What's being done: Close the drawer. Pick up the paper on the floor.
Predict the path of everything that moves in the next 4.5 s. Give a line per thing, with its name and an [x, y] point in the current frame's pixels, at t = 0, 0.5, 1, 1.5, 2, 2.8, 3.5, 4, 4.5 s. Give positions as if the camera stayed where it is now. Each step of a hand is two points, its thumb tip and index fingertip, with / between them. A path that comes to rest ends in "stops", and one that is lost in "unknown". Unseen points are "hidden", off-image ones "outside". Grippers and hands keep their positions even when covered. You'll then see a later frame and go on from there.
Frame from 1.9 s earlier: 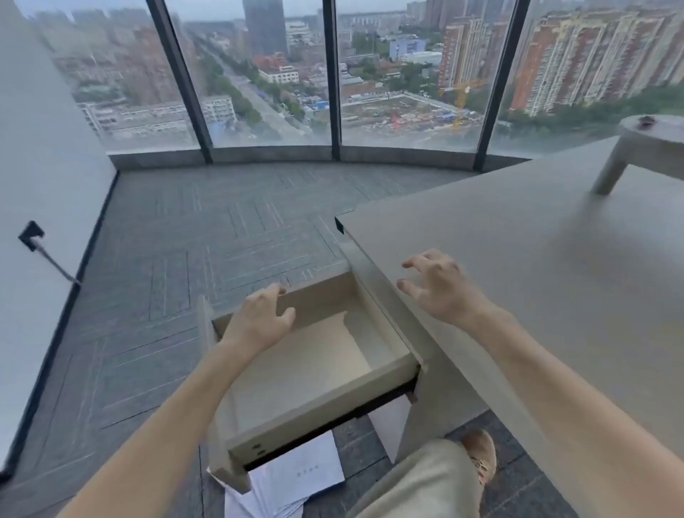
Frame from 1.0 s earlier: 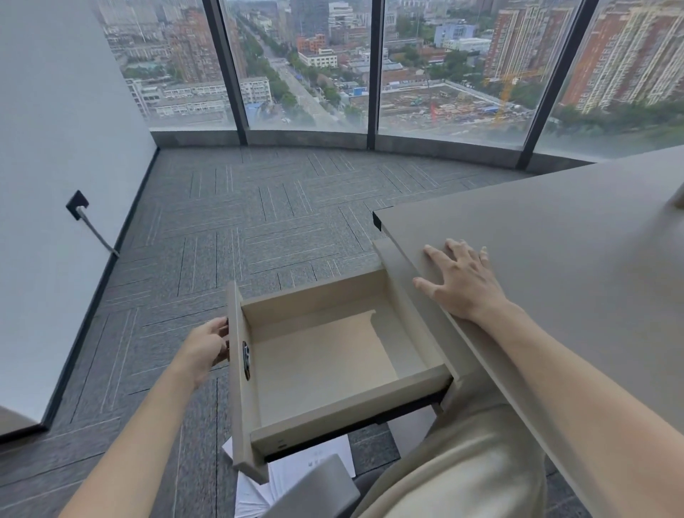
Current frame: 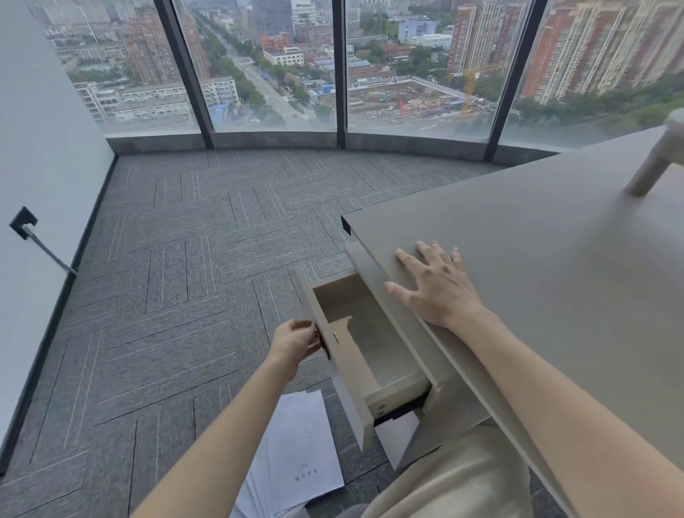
beige desk drawer: [358, 352] [376, 339] [386, 336] [385, 334] [385, 334] [385, 334] [385, 334] [385, 334] hidden
left hand: [317, 333]/[317, 326] [358, 317]/[358, 321] [373, 314]/[372, 316] [373, 313]/[373, 311] [372, 312]/[377, 321] [323, 341]/[320, 348] [218, 389]/[217, 396] [183, 419]/[187, 422] [211, 434]/[212, 432]
right hand: [388, 283]/[399, 249] [388, 282]/[399, 247] [387, 282]/[397, 248] [387, 282]/[396, 249] [389, 283]/[399, 249] [370, 319]/[379, 290] [276, 419]/[296, 384] [244, 410]/[262, 394] [268, 407]/[279, 400]

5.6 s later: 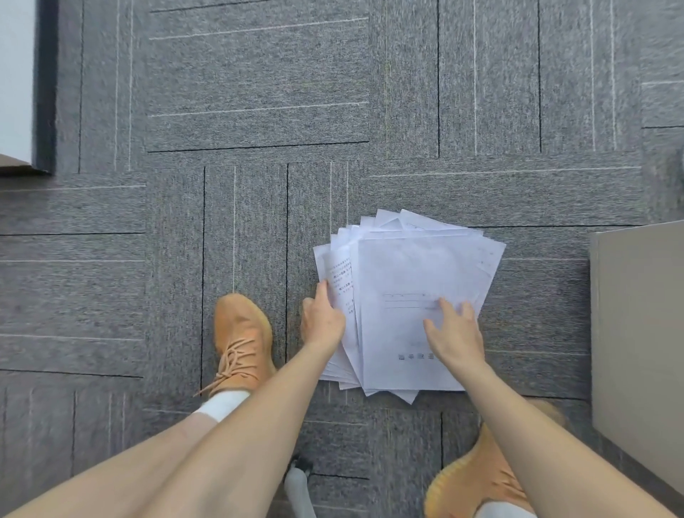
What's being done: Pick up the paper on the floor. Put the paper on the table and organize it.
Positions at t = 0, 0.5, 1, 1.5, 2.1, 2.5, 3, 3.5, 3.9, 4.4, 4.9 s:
stack of white papers: [404, 303] [394, 305] [380, 303] [383, 308] [389, 304] [412, 247] hidden hidden hidden hidden hidden
left hand: [332, 304]/[324, 281] [329, 312]/[331, 311] [340, 308]/[327, 308] [359, 325]/[355, 319] [357, 318]/[356, 311] [323, 271]/[350, 253] unknown
right hand: [429, 318]/[444, 298] [416, 329]/[448, 297] [395, 334]/[432, 302] [400, 337]/[437, 310] [441, 316]/[444, 314] [508, 282]/[504, 252] unknown

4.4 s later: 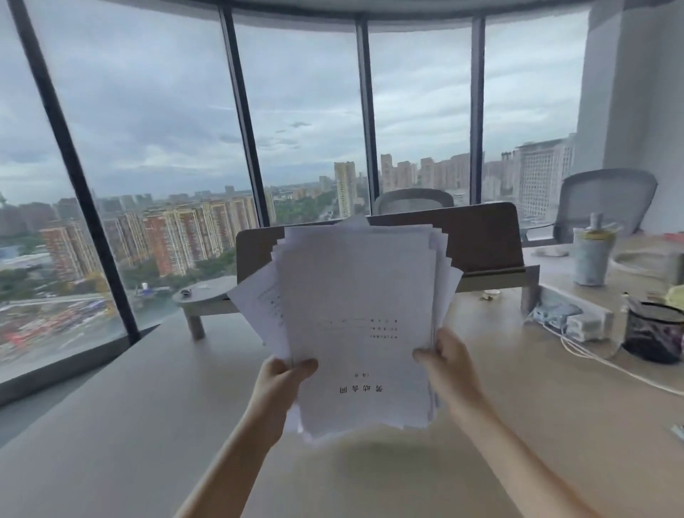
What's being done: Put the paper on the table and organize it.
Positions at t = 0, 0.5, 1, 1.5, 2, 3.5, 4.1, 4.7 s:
stack of white papers: [358, 326] [363, 335] [369, 343] [366, 342] [371, 345] [316, 343] [206, 387] [171, 385]
left hand: [317, 370]/[322, 361] [320, 336]/[318, 325] [330, 350]/[323, 331] [329, 334]/[328, 329] [341, 347]/[345, 345] [299, 380]/[302, 383] [151, 424]/[159, 418] [115, 401]/[120, 396]
right hand: [422, 360]/[425, 356] [403, 332]/[406, 317] [408, 327]/[410, 307] [406, 321]/[414, 323] [407, 331]/[407, 315] [361, 359]/[353, 348] [252, 381]/[246, 380] [213, 386]/[204, 380]

